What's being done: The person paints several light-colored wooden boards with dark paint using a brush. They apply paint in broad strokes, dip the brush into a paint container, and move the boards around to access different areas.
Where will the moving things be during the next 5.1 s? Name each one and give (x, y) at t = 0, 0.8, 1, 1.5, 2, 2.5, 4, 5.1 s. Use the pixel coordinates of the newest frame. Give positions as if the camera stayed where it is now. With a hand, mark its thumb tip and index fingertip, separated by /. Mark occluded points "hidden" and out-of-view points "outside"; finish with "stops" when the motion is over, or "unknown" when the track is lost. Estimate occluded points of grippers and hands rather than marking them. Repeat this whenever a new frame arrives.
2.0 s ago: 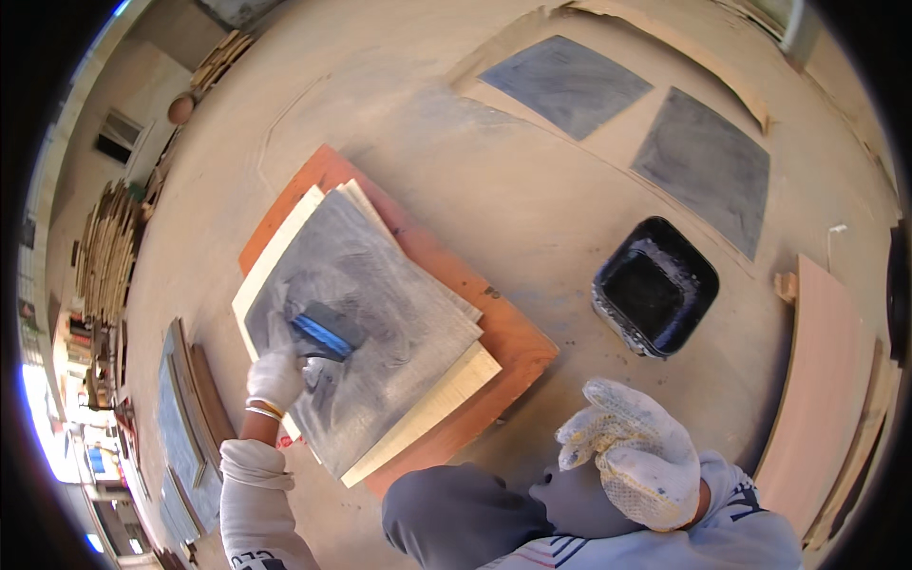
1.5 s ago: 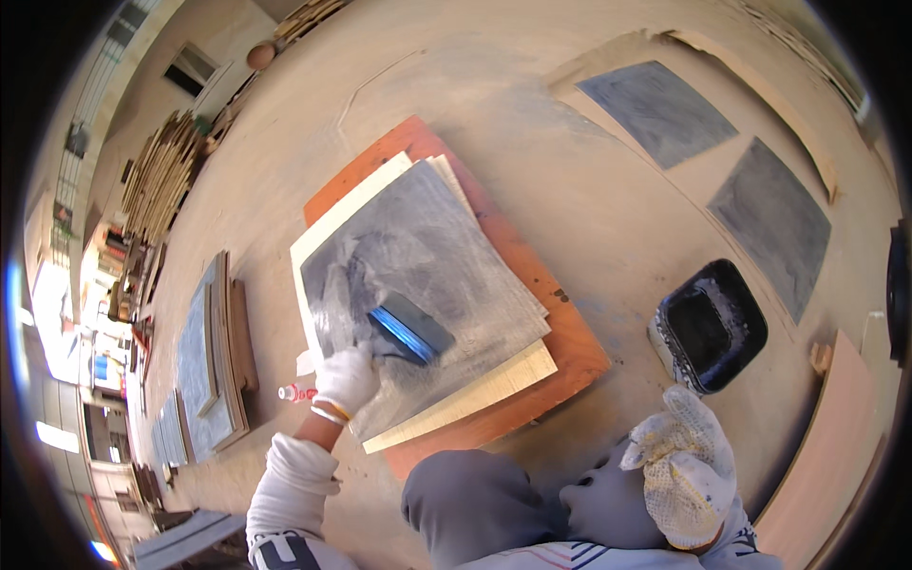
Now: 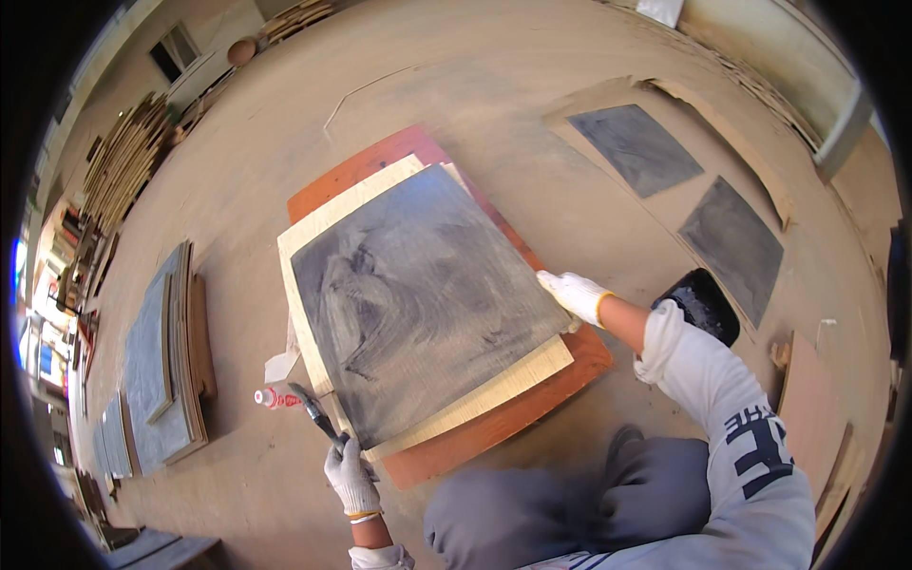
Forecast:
wide paint brush with blue metal band: (316, 415) (350, 358) (532, 257) (774, 363) (772, 409) (744, 392) (780, 388) (814, 348)
square board coated in dark gray paint: (420, 302) (528, 271) (711, 241) (817, 443) (827, 435) (828, 421) (848, 393) (848, 393)
left hand: (353, 439)/(354, 437) (389, 406)/(394, 415) (540, 326)/(533, 343) (754, 377)/(750, 376) (754, 427)/(752, 426) (734, 419)/(736, 417) (766, 413)/(764, 407) (677, 450)/(675, 444)
right hand: (543, 272)/(545, 301) (631, 215)/(608, 248) (774, 287)/(738, 299) (772, 521)/(761, 521) (793, 520)/(787, 522) (753, 434)/(769, 463) (778, 447)/(779, 442) (821, 370)/(820, 369)

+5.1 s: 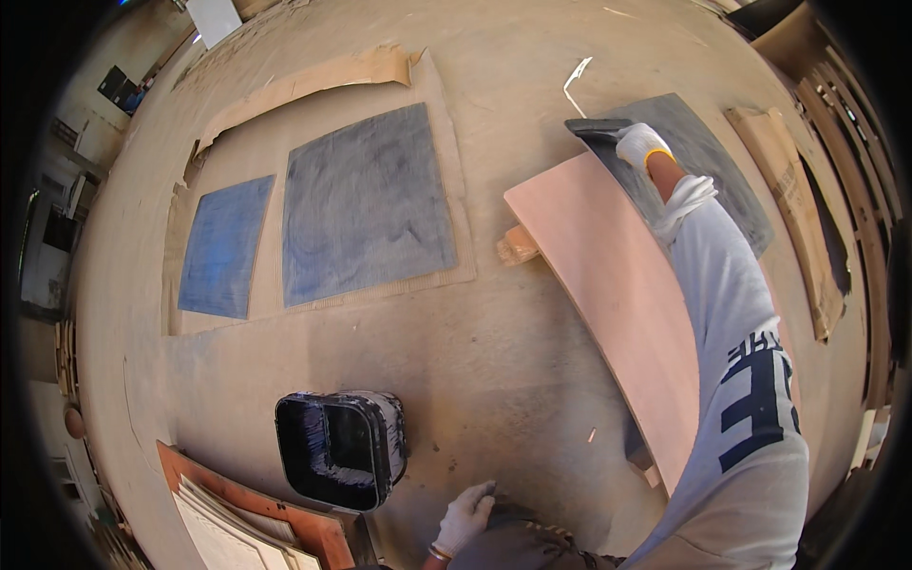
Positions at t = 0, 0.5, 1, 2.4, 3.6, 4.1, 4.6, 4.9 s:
wide paint brush with blue metal band: (598, 133) (620, 125) (607, 136) (724, 241) (678, 202) (680, 206) (675, 202) (682, 213)
left hand: (497, 495)/(497, 482) (498, 493)/(499, 479) (491, 491)/(491, 477) (481, 492)/(482, 478) (412, 546)/(412, 530) stops
right hand: (638, 143)/(636, 140) (638, 142)/(635, 140) (640, 162)/(638, 155) (702, 283)/(725, 280) (713, 224)/(702, 204) (710, 232)/(700, 208) (715, 231)/(703, 209) (733, 232)/(730, 221)

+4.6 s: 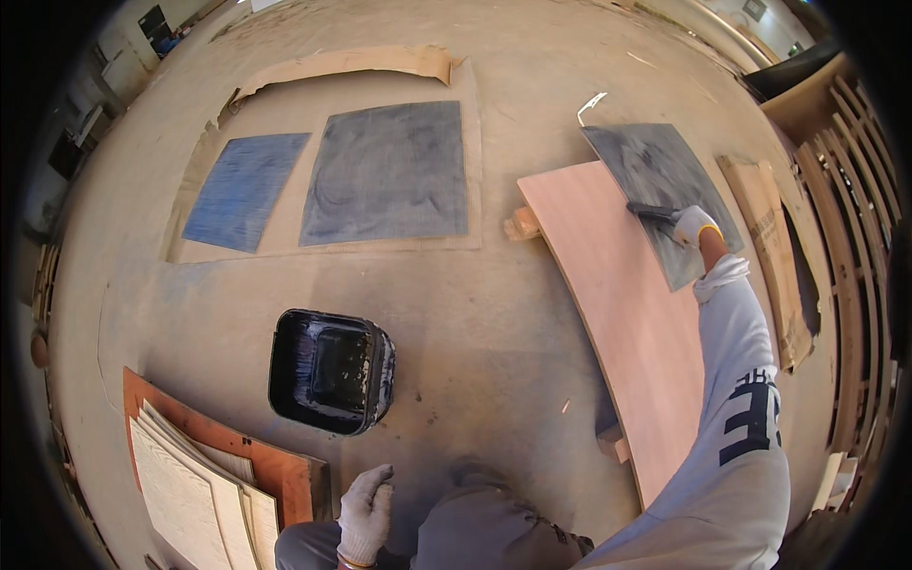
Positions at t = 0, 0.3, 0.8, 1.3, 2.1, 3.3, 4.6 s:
wide paint brush with blue metal band: (654, 215) (659, 226) (551, 206) (347, 347) (369, 348) (368, 326) (190, 479)
square light wood-grain board: (182, 499) (182, 499) (182, 499) (188, 504) (203, 505) (217, 507) (218, 514)
left hand: (385, 487)/(389, 469) (389, 489)/(391, 471) (309, 524)/(302, 500) (233, 559)/(223, 563) outside outside outside
right hand: (686, 242)/(678, 224) (702, 245)/(701, 237) (604, 254)/(586, 217) (382, 343)/(372, 345) (399, 332)/(378, 328) (405, 342)/(394, 324) (222, 486)/(196, 470)

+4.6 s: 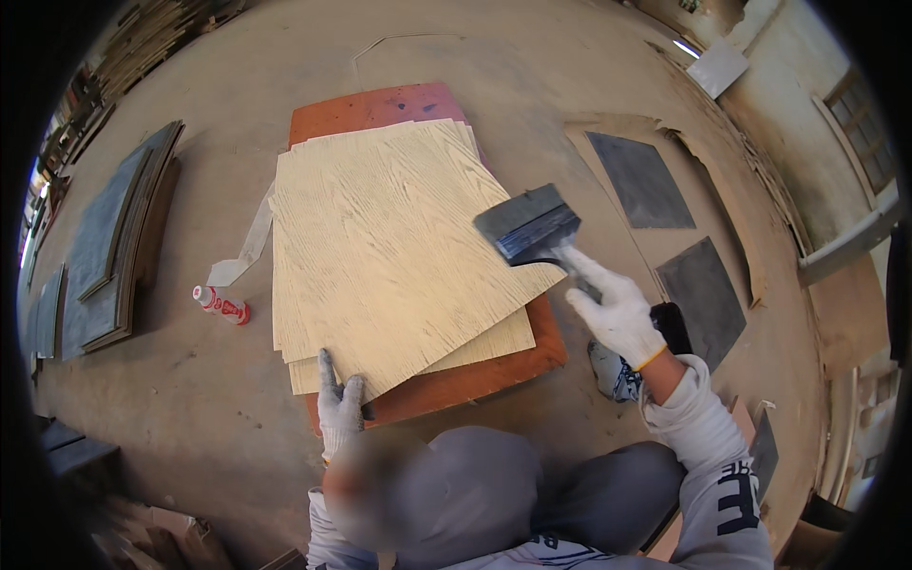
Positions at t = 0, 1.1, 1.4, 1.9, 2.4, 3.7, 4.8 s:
wide paint brush with blue metal band: (537, 235) (393, 174) (451, 220) (485, 240) (474, 224) (511, 242) (507, 246)
square light wood-grain board: (402, 249) (376, 230) (381, 216) (398, 226) (403, 238) (410, 239) (384, 223)
left hand: (357, 379)/(326, 352) (304, 313)/(289, 289) (317, 302)/(291, 272) (309, 302)/(292, 274) (310, 290)/(294, 266) (313, 290)/(295, 271) (310, 300)/(291, 277)
right hand: (578, 294)/(572, 253) (413, 201)/(405, 190) (470, 242)/(466, 228) (500, 265)/(495, 253) (485, 246)/(484, 242) (527, 273)/(522, 261) (480, 250)/(506, 247)

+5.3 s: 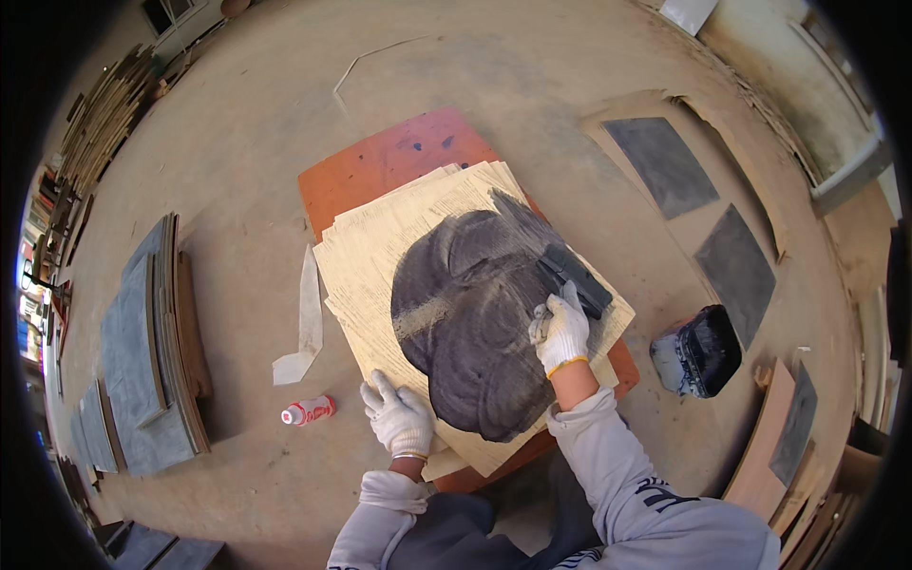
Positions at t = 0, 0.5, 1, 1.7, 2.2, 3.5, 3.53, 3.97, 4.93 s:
wide paint brush with blue metal band: (573, 282) (595, 291) (528, 187) (502, 188) (511, 199) (381, 282) (386, 268) (464, 204) (361, 284)
square light wood-grain board: (477, 311) (482, 307) (498, 308) (474, 315) (485, 312) (459, 333) (459, 333) (473, 332) (465, 340)
left hand: (402, 391)/(374, 373) (405, 390)/(377, 371) (418, 385)/(388, 365) (412, 388)/(381, 369) (413, 389)/(383, 370) (411, 387)/(382, 370) (408, 389)/(379, 372) (418, 383)/(391, 365) (418, 383)/(392, 364)
right hand: (543, 289)/(561, 275) (574, 303)/(587, 286) (516, 183)/(486, 193) (492, 182)/(465, 187) (517, 231)/(507, 207) (423, 271)/(416, 253) (422, 272)/(414, 254) (494, 216)/(478, 195) (386, 287)/(392, 281)

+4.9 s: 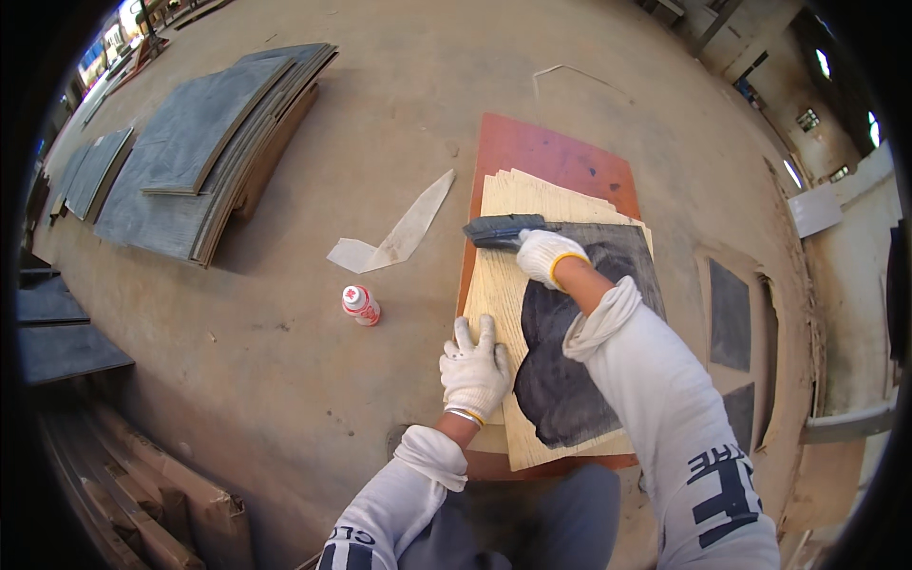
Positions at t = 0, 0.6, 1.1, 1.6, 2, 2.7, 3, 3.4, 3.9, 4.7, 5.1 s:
wide paint brush with blue metal band: (503, 234) (536, 258) (508, 302) (517, 342) (508, 338) (546, 255) (553, 262) (530, 321) (521, 403) (531, 405) (568, 415)
square light wood-grain board: (573, 339) (576, 337) (576, 337) (570, 329) (559, 325) (568, 326) (570, 324) (569, 321) (565, 330) stops
left hand: (497, 350)/(485, 318) (458, 418)/(454, 404) (482, 486)/(489, 466) (514, 470)/(518, 472) (481, 449)/(490, 439) (464, 451)/(468, 438) (476, 450)/(479, 447) (461, 444)/(467, 441) (411, 432)/(418, 424) (403, 435)/(409, 425) (400, 436)/(406, 428)
right hand: (528, 252)/(527, 251) (574, 277)/(561, 255) (558, 299)/(533, 289) (565, 346)/(541, 334) (555, 348)/(535, 331) (577, 280)/(563, 260) (587, 282)/(575, 262) (570, 337)/(553, 314) (576, 416)/(548, 395) (553, 373)/(554, 369) (589, 375)/(591, 376)

